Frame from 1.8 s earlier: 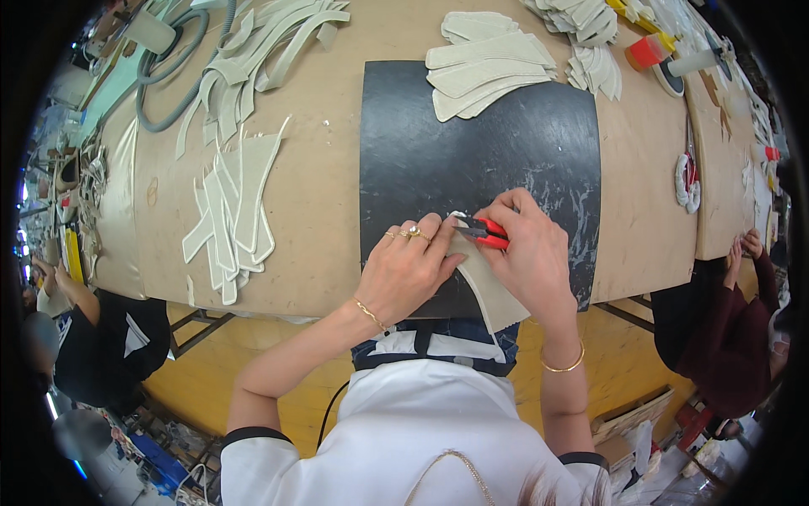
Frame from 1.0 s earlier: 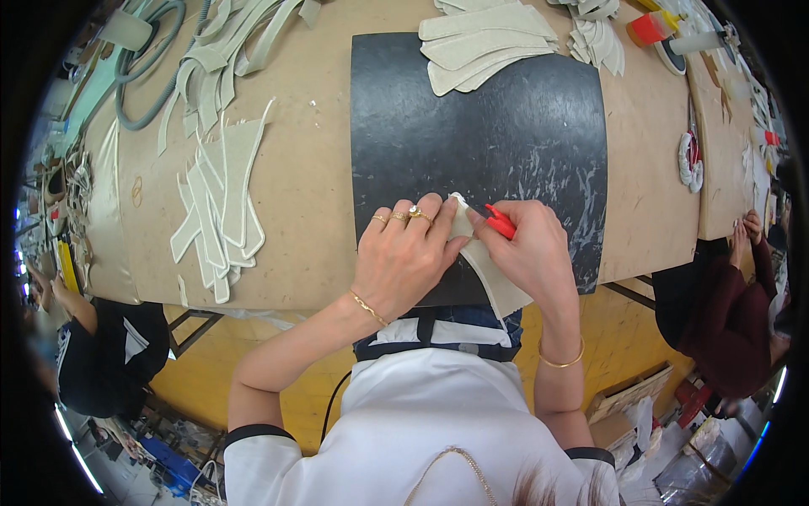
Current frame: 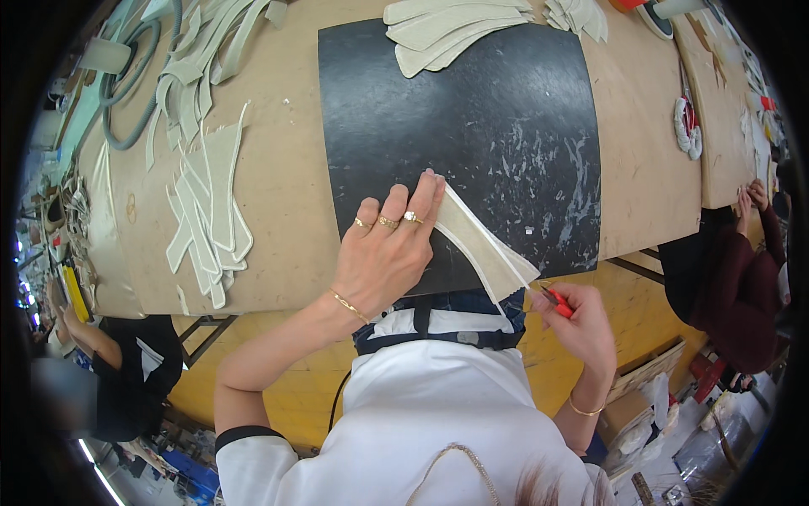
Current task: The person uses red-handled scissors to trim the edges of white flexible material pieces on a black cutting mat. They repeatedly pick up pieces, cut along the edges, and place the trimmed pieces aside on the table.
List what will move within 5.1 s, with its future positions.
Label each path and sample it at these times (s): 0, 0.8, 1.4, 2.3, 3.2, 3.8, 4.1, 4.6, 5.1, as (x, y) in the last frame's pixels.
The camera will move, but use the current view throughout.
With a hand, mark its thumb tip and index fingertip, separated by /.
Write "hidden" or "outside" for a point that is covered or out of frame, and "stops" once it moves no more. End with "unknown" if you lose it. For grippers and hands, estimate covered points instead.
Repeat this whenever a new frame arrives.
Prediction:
red-handled thread snips: (557, 302) (553, 316) (560, 306) (551, 276) (559, 273) (554, 274) (566, 271) (587, 199) (577, 246)
beige flared fabric piece with white edging: (482, 248) (480, 258) (480, 253) (433, 215) (430, 216) (432, 213) (431, 212) (415, 188) (415, 189)
long thin white tape strip: (521, 278) (518, 293) (522, 287) (514, 247) (521, 249) (519, 249) (520, 250) (504, 183) (521, 223)
left hand: (409, 229)/(435, 180) (411, 255)/(454, 209) (424, 269)/(473, 228) (398, 248)/(448, 203) (434, 277)/(477, 229) (447, 281)/(502, 239) (436, 266)/(470, 214) (457, 265)/(477, 215) (470, 282)/(453, 193)
right hand: (531, 297)/(538, 311) (533, 312)/(538, 322) (538, 303)/(545, 311) (529, 270)/(537, 274) (548, 275)/(553, 270) (544, 274)/(551, 271) (546, 265)/(559, 272) (536, 181)/(545, 202) (555, 240)/(565, 249)

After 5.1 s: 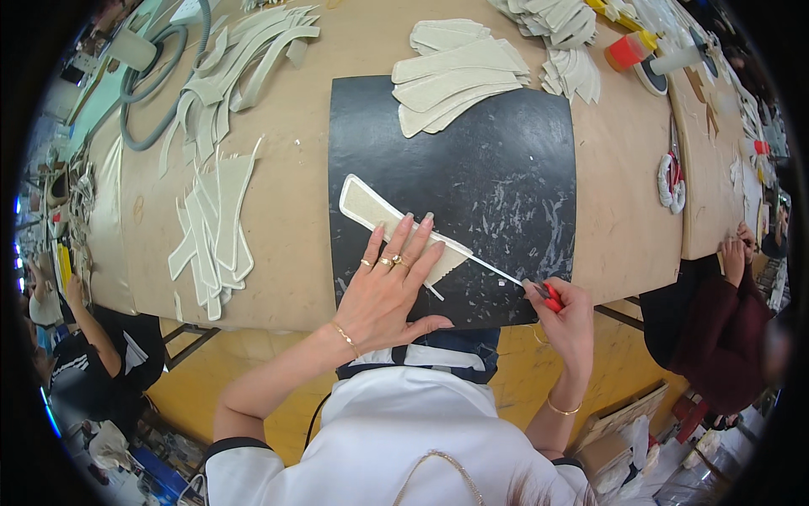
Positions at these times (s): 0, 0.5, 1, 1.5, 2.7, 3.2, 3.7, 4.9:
red-handled thread snips: (550, 296) (551, 288) (541, 297) (675, 191) (518, 203) (475, 168) (555, 415) (464, 178)
beige flared fabric piece with white edging: (404, 235) (402, 234) (399, 235) (364, 192) (359, 216) (232, 197) (206, 201) (206, 201)
long thin white tape strip: (499, 272) (501, 265) (497, 271) (571, 178) (592, 183) (615, 208) (608, 340) (512, 296)
left hand: (447, 323)/(438, 242) (449, 317)/(431, 233) (464, 319)/(466, 253) (457, 245)/(424, 173) (391, 233)/(374, 185) (229, 216)/(215, 206) (438, 105)/(432, 82) (436, 90)/(443, 72)
right hand: (529, 290)/(539, 298) (532, 277)/(541, 291) (526, 287)/(540, 300) (656, 187)/(663, 200) (497, 198)/(521, 165) (490, 176)/(491, 161) (535, 421)/(522, 414) (470, 190)/(473, 163)

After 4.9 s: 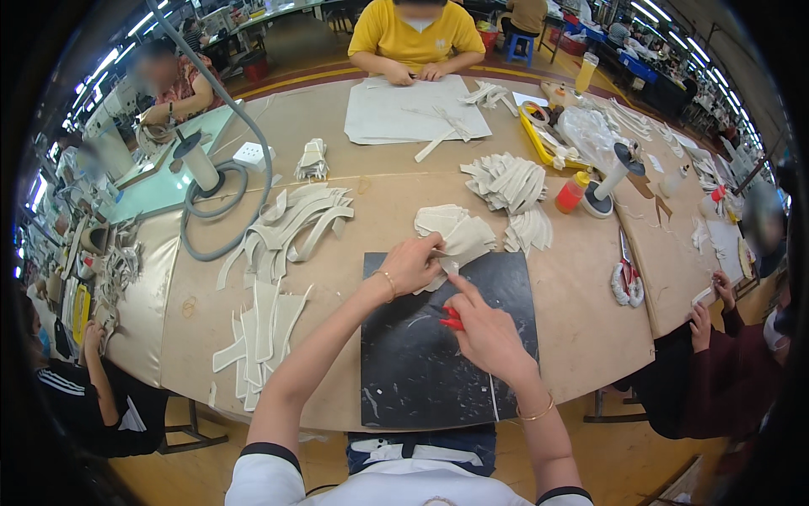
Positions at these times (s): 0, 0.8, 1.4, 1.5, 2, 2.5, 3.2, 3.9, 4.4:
red-handled thread snips: (451, 319) (446, 298) (534, 307) (603, 349) (564, 388) (455, 412) (466, 412) (510, 418) (496, 432)
beige flared fabric piece: hidden (465, 242) (459, 318) (453, 350) (464, 375) (456, 373) (456, 373) (425, 364) (450, 374)
long thin white tape strip: (492, 395) (490, 391) (527, 381) (587, 381) (515, 393) (427, 396) (429, 414) (468, 416) (449, 429)
left hand: (433, 260)/(437, 246) (452, 246)/(457, 239) (428, 354)/(435, 328) (427, 386)/(434, 349) (475, 417)/(473, 381) (422, 405)/(433, 397) (418, 415)/(420, 409) (422, 402)/(429, 382) (439, 400)/(435, 369)
right hand: (456, 327)/(456, 309) (460, 307)/(458, 288) (517, 306)/(511, 309) (585, 343)/(585, 339) (543, 383)/(552, 375) (458, 404)/(453, 393) (433, 420)/(434, 421) (483, 424)/(481, 428) (475, 444)/(467, 433)

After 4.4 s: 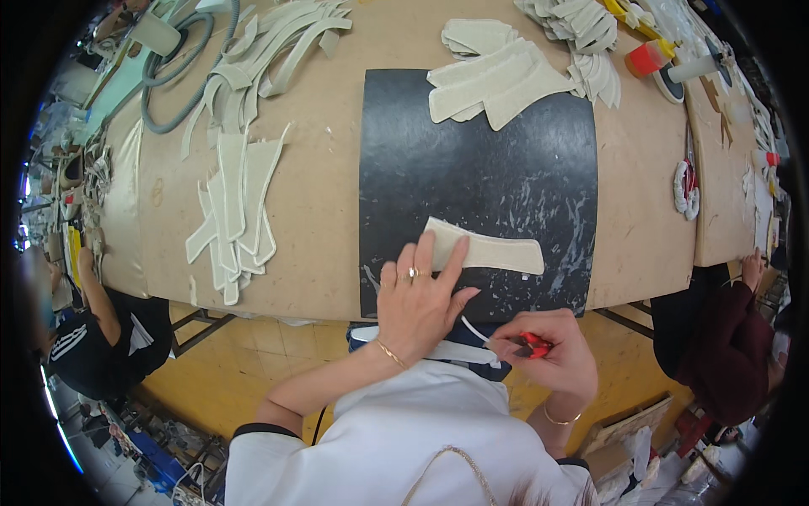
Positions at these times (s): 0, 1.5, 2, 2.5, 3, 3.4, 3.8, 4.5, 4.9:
red-handled thread snips: (532, 345) (483, 245) (478, 242) (548, 275) (572, 275) (572, 272) (570, 270) (554, 266) (537, 257)
beige flared fabric piece: (483, 252) (444, 251) (456, 254) (478, 255) stops
long thin white tape strip: (474, 330) (444, 233) (447, 233) (483, 251) (488, 253) (490, 252) (491, 251) (489, 247) (483, 246)
left hand: (463, 282)/(461, 240) (420, 231)/(413, 226) (421, 277)/(442, 234) (421, 280)/(434, 236) (419, 281)/(432, 232) (420, 273)/(462, 241) (427, 275)/(477, 242) (430, 281)/(466, 238) (451, 297)/(493, 262)
right hand: (504, 357)/(496, 341) (468, 244)/(495, 261) (466, 245)/(487, 256) (528, 271)/(547, 286) (546, 269)/(566, 289) (547, 266)/(566, 288) (547, 263)/(562, 285) (529, 266)/(555, 280) (527, 259)/(546, 263)

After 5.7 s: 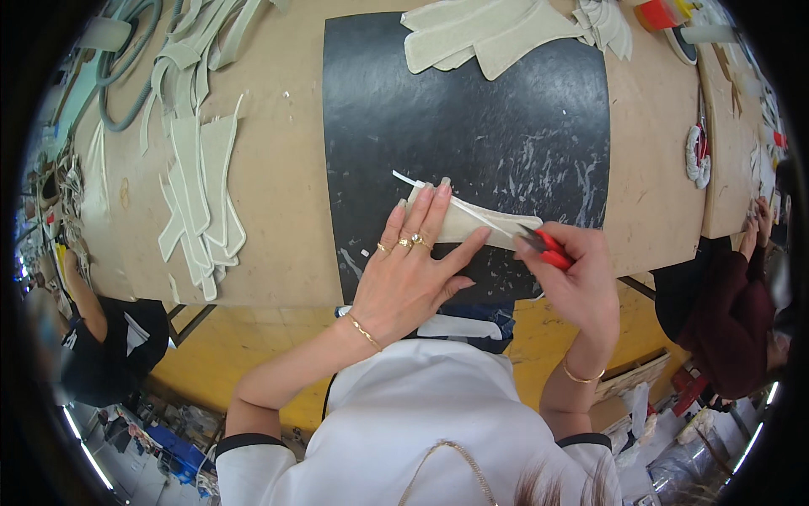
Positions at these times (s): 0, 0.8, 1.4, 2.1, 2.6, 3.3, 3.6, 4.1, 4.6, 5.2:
red-handled thread snips: (546, 249) (563, 264) (561, 255) (548, 288) (566, 258) (562, 254) (556, 253) (580, 251) (563, 266) (562, 266)
beige flared fabric piece: (468, 225) (466, 233) (463, 232) (465, 241) (469, 237) (469, 234) (469, 230) (463, 225) stops
left hand: (467, 280)/(478, 232) (463, 268)/(452, 206) (461, 272)/(483, 230) (456, 280)/(480, 232) (452, 276)/(487, 231) (459, 279)/(503, 238) (446, 263)/(471, 218) (490, 288)/(505, 232) (493, 285)/(480, 219) (497, 283)/(497, 234)
right hand: (521, 246)/(530, 256) (540, 267)/(552, 271) (539, 253)/(552, 265) (526, 281)/(529, 266) (551, 259)/(557, 258) (548, 260)/(556, 256) (546, 256)/(555, 253) (545, 237)/(555, 256) (547, 264)/(556, 270) (547, 269)/(550, 265)

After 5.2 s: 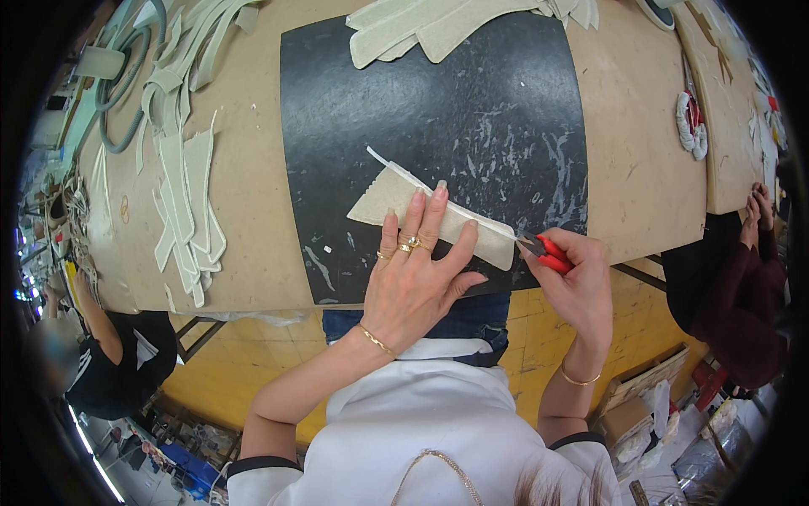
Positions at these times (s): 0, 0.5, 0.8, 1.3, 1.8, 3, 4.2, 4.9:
red-handled thread snips: (549, 254) (549, 266) (552, 249) (557, 275) (545, 286) (546, 265) (545, 273) (543, 262)
long thin white tape strip: (455, 207) (459, 211) (456, 212) (457, 217) (454, 225) (453, 222) (436, 217) (435, 213)
left hand: (478, 278)/(471, 225) (474, 277)/(447, 209) (472, 288)/(464, 223) (477, 305)/(467, 233) (474, 308)/(446, 219) (466, 297)/(474, 235) (476, 326)/(472, 235) (482, 314)/(483, 246)
right hand: (532, 259)/(535, 254) (523, 273)/(528, 260) (519, 254)/(526, 243) (534, 280)/(539, 267) (529, 292)/(531, 278) (528, 269)/(540, 266) (530, 276)/(538, 268) (530, 266)/(541, 256)

